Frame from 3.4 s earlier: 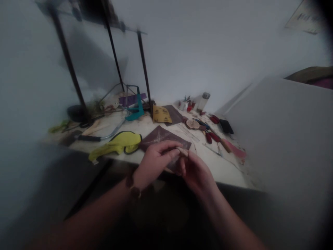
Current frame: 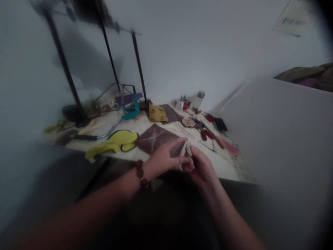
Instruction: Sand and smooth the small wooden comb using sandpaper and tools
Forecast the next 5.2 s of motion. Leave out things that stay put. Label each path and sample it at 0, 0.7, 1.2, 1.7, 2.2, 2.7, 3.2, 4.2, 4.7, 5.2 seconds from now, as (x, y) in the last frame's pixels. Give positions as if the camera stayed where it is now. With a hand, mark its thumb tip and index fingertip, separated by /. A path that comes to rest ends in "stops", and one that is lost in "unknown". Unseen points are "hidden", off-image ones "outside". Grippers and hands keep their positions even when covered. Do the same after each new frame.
small wooden comb: (187, 149) (187, 158) (186, 155) (185, 156) (182, 155) (175, 148) hidden hidden hidden hidden
left hand: (186, 158)/(186, 138) (186, 159)/(190, 154) (180, 157)/(184, 155) (178, 158)/(181, 160) (175, 156)/(179, 155) (168, 147)/(171, 141) (162, 143)/(164, 138) stops
right hand: (190, 147)/(189, 156) (189, 152)/(187, 171) (188, 160)/(182, 166) (194, 155)/(180, 158) (188, 151)/(176, 154) (176, 149)/(172, 148) (167, 151)/(170, 153) (170, 149)/(173, 153) (171, 149)/(174, 153) (162, 160)/(162, 161)

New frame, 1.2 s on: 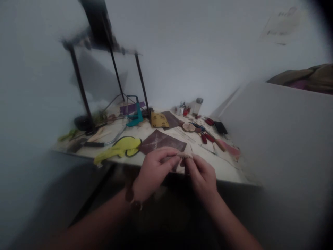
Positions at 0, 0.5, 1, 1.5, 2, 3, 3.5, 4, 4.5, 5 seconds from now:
small wooden comb: (184, 156) (184, 156) (181, 156) (175, 151) hidden hidden hidden hidden (179, 156) (184, 155)
left hand: (179, 157)/(182, 156) (178, 158)/(180, 161) (175, 157)/(178, 156) (169, 150)/(171, 144) (164, 148)/(166, 143) (164, 148)/(167, 145) (164, 148)/(167, 145) (164, 148)/(167, 145) (182, 149)/(187, 150) (183, 152)/(185, 151)
right hand: (186, 159)/(182, 166) (191, 155)/(179, 159) (186, 152)/(176, 155) (177, 152)/(173, 151) (170, 155)/(172, 157) (172, 153)/(175, 157) (173, 153)/(176, 157) (164, 163)/(165, 164) (180, 152)/(175, 151) (186, 151)/(177, 153)

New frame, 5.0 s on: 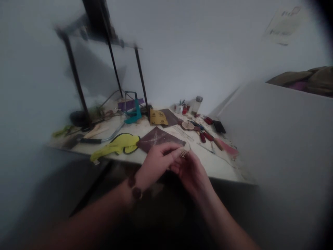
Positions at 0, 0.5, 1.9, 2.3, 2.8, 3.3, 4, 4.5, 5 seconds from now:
small wooden comb: (183, 153) (181, 155) hidden (169, 146) (177, 150) (178, 152) (181, 150) (173, 153) (171, 154)
left hand: (182, 151)/(184, 149) (177, 149)/(183, 150) (162, 146)/(165, 141) (162, 142)/(165, 139) (177, 145)/(180, 145) (178, 146)/(180, 149) (179, 144)/(177, 151) (171, 131)/(183, 138) (167, 131)/(184, 140)
right hand: (185, 149)/(177, 152) (187, 154)/(174, 154) (171, 150)/(171, 153) (169, 149)/(167, 149) (180, 148)/(173, 148) (181, 146)/(180, 155) (183, 148)/(182, 153) (174, 151)/(173, 154) (173, 152)/(173, 157)

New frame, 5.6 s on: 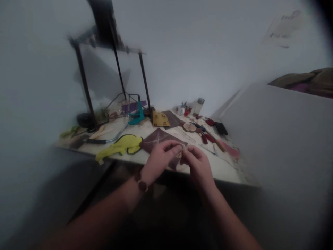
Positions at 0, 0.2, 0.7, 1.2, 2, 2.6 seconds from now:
small wooden comb: (180, 151) (181, 150) (178, 148) (175, 154) (181, 146) (166, 155)
left hand: (180, 145)/(182, 147) (179, 149)/(182, 149) (167, 141)/(176, 137) (165, 132)/(180, 137) unknown
right hand: (182, 150)/(182, 154) (185, 149)/(183, 154) (182, 149)/(180, 159) (176, 152)/(174, 160) (184, 148)/(179, 153) (167, 154)/(170, 160)

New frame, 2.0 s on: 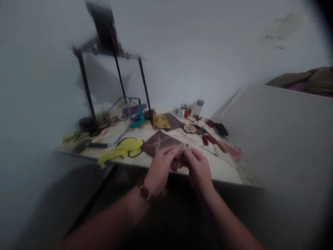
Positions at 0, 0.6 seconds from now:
small wooden comb: (182, 148) (168, 157)
right hand: (184, 150)/(180, 155) (168, 156)/(171, 162)

